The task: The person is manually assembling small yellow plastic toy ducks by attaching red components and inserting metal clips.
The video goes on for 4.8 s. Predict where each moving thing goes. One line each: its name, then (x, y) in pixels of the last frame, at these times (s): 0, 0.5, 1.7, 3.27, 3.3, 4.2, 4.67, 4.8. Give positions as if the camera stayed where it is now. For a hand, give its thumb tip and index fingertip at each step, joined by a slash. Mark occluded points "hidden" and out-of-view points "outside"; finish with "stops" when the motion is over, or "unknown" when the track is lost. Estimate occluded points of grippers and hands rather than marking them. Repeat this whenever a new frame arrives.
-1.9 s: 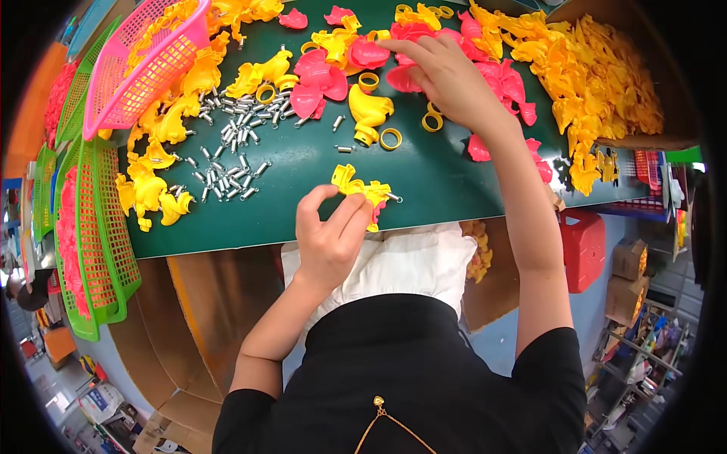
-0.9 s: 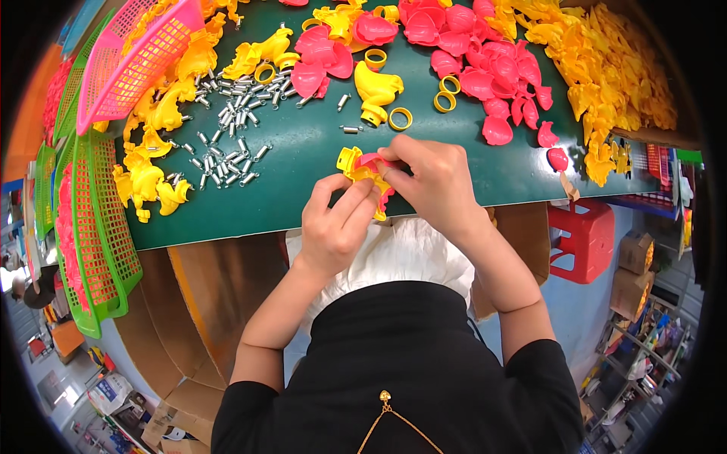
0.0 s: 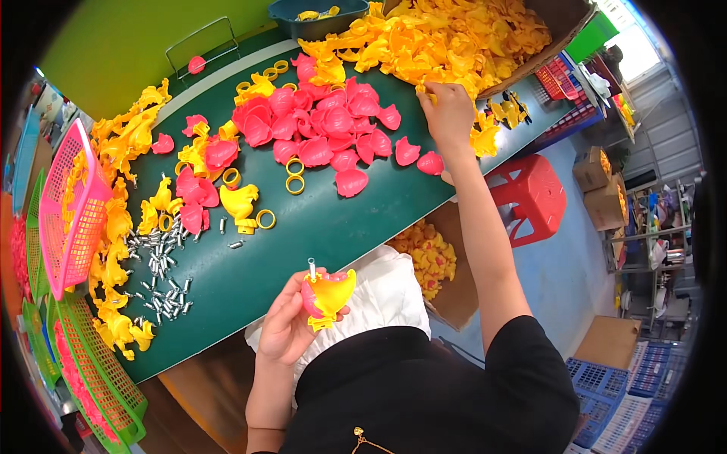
yellow duck half with spring: (329, 297) (288, 288) (271, 293) (284, 211) (284, 211) (266, 236) (272, 244) (346, 259)
red plastic shell piece: (310, 296) (279, 305) hidden hidden hidden hidden hidden hidden
yellow duck cover half: (429, 89) (324, 227) (290, 286) (288, 209) (287, 209) (272, 242) (281, 249) (353, 264)
yellow plastic ring: (266, 219) (266, 219) (266, 219) (278, 243) (277, 243) hidden hidden hidden
left hand: (291, 295)/(318, 272) (261, 305)/(275, 265) (298, 318)/(257, 259) (286, 255)/(270, 243) (286, 254)/(268, 243) (255, 251)/(247, 242) (262, 262)/(256, 245) (199, 264)/(197, 251)
right hand: (425, 92)/(430, 85) (320, 243)/(300, 237) (297, 314)/(276, 268) (295, 220)/(286, 184) (294, 222)/(284, 186) (279, 258)/(257, 229) (289, 257)/(270, 225) (359, 272)/(341, 241)

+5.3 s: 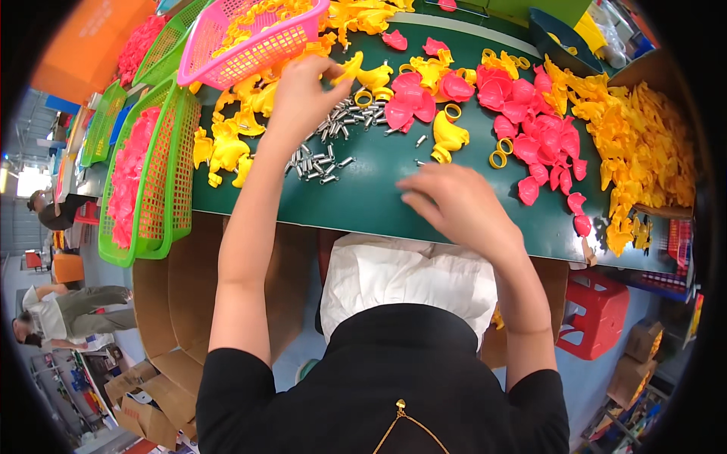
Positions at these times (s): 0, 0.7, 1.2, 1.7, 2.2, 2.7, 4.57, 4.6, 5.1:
yellow duck half with spring: (348, 70) (388, 183) (383, 199) (378, 196) (381, 196) (380, 195) (413, 203) stops
red plastic shell piece: (399, 113) (408, 103) (406, 174) (387, 188) (389, 187) (387, 186) (400, 198) stops
small red comb strip: hidden (417, 133) (417, 133) (417, 133) (417, 133) (417, 133) (421, 189) stops
left hand: (347, 92)/(335, 81) (379, 209)/(389, 195) (384, 222)/(382, 211) (384, 230)/(384, 214) (384, 231)/(385, 217) (385, 229)/(386, 214) (405, 221)/(407, 206) stops
right hand: (419, 198)/(415, 185) (424, 106)/(412, 92) (414, 175)/(411, 165) (394, 190)/(396, 180) (396, 188)/(400, 179) (396, 190)/(402, 181) (430, 200)/(432, 193) stops

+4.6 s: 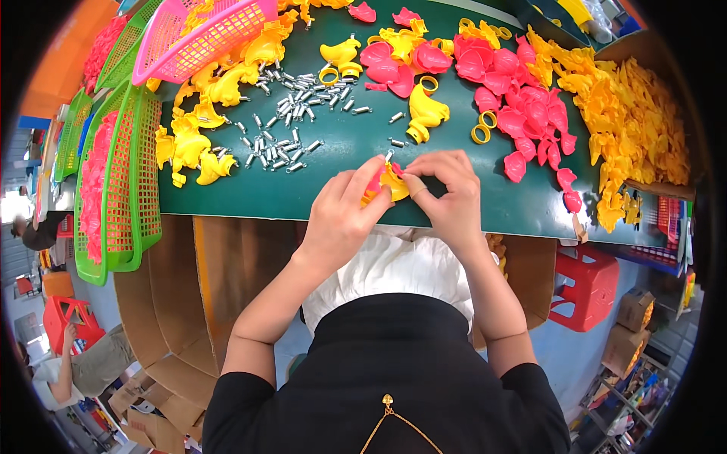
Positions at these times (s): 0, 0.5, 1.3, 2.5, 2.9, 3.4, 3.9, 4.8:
yellow duck half with spring: (389, 185) (386, 185) (419, 212) (388, 200) (408, 208) (417, 202) (427, 208) (484, 175)
red plastic shell piece: (374, 179) (372, 179) (402, 226) (388, 223) (405, 221) (426, 220) (433, 218) hidden
small red comb strip: (396, 169) (391, 170) (423, 190) (378, 186) (414, 203) (406, 205) (398, 207) (501, 178)
yellow duck cover half: hidden hidden hidden (439, 178) (430, 214) (429, 224) (425, 233) (480, 182)
yellow plastic ring: (480, 134) (480, 134) (480, 134) (480, 134) (480, 134) (480, 134) (480, 134) (456, 178)
left hand: (381, 205)/(383, 190) (379, 204)/(383, 188) (387, 198)/(428, 191) (383, 227)/(376, 163) (413, 249)/(404, 171) (416, 233)/(406, 172) (400, 235)/(407, 197) (443, 194)/(444, 171)
right hand: (409, 180)/(411, 173) (406, 185)/(408, 177) (509, 172)/(510, 160) (423, 198)/(447, 161) (415, 242)/(431, 186) (408, 245)/(432, 178) (418, 257)/(436, 191) (482, 191)/(492, 159)

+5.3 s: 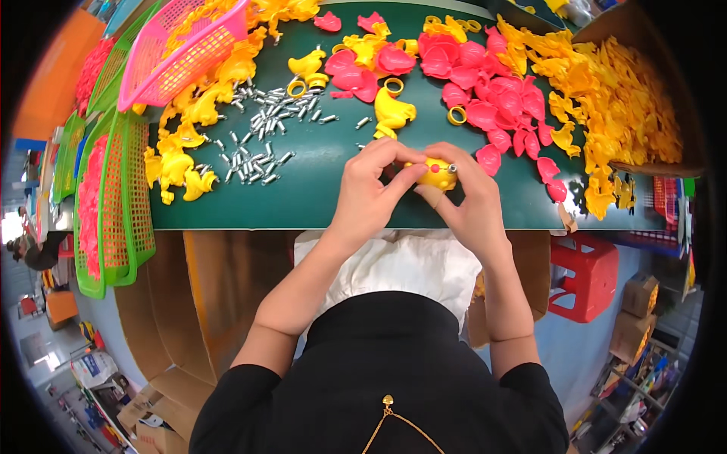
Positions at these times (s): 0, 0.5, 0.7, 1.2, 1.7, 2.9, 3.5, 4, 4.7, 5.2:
yellow duck half with spring: (435, 170) (496, 245) hidden hidden hidden hidden hidden hidden hidden hidden
small red comb strip: (433, 168) (494, 247) hidden hidden hidden hidden hidden hidden hidden hidden
yellow duck cover half: (436, 179) (499, 254) hidden hidden hidden hidden hidden hidden hidden hidden
yellow duck half with spring: (306, 65) (306, 65) (309, 64) (293, 135) (360, 182) (353, 191) (348, 181) (357, 190) (345, 192) (346, 192)
red plastic shell piece: (363, 87) (363, 87) (363, 87) (363, 87) (363, 87) (422, 162) (409, 175) (372, 166) (351, 174) (351, 176)
small metal spring: hidden hidden hidden (345, 131) (425, 122) hidden (443, 123) stops
left hand: (416, 173)/(417, 163) (321, 109)/(320, 93) (318, 71)/(311, 41) (258, 120)/(306, 105) (363, 178)/(358, 152) (351, 222)/(357, 202) (352, 218)/(358, 197) (344, 221)/(351, 202) (340, 220)/(353, 196) (342, 216)/(353, 196)
right hand: (420, 189)/(431, 155) (495, 255)/(500, 226) (449, 224)/(445, 195) (353, 140)/(358, 132) (429, 126)/(433, 117) (433, 165)/(416, 152) (422, 172)/(417, 161) (374, 168)/(376, 154) (356, 174)/(358, 167) (364, 178)/(369, 172)

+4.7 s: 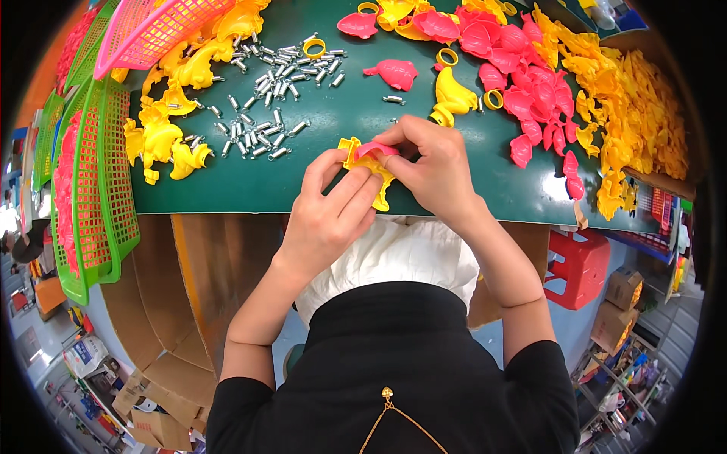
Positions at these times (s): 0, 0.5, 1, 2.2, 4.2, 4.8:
yellow duck half with spring: (366, 170) (367, 170) (369, 175) (396, 190) (382, 191) (399, 189)
red plastic shell piece: (377, 151) (378, 154) (375, 159) (390, 178) (377, 217) (400, 218)
yellow duck cover half: hidden hidden hidden hidden (565, 54) (463, 179)
left hand: (356, 201)/(376, 175) (360, 197)/(375, 175) (368, 195)/(384, 172) (407, 202)/(393, 161) (345, 213)/(384, 142) (371, 212)/(393, 144)
right hand: (379, 150)/(384, 143) (388, 155)/(396, 150) (399, 155)/(394, 135) (424, 180)/(427, 175) (563, 57)/(564, 52) (462, 179)/(447, 140)

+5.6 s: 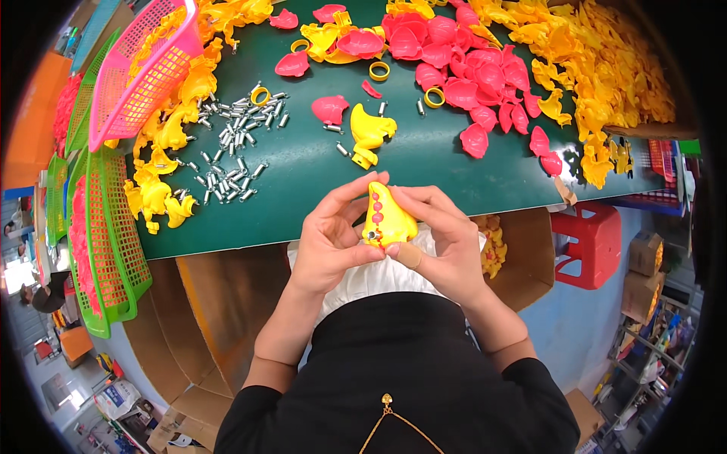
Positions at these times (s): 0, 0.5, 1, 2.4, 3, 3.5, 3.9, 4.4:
yellow duck half with spring: (373, 216) (374, 198) (376, 201) (419, 184) (484, 230) hidden hidden hidden
red plastic shell piece: (362, 219) (374, 209) (388, 208) hidden hidden hidden hidden hidden
yellow duck cover half: (394, 218) (376, 228) (379, 225) (423, 193) (488, 238) hidden hidden hidden
yellow plastic ring: (434, 98) (434, 98) (434, 98) (429, 207) hidden hidden hidden hidden
yellow duck body half: (369, 131) (369, 131) (369, 131) (369, 131) (369, 131) (373, 133) (315, 182) (314, 176)
small metal spring: (382, 108) (382, 108) (382, 108) (382, 108) (382, 108) (382, 108) (360, 123) (353, 143)
left hand: (386, 256)/(370, 171) (357, 229)/(361, 169) (350, 231)/(346, 208) (411, 204)/(401, 168) (311, 170)/(309, 154) (391, 163)/(394, 136) (299, 174)/(296, 158) (341, 194)/(323, 172)
right hand: (391, 248)/(392, 190) (387, 242)/(396, 187) (394, 248)/(401, 184) (416, 212)/(426, 167) (485, 242)/(489, 218) (406, 107)/(402, 95) (374, 119)/(370, 110) (361, 151)/(369, 138)

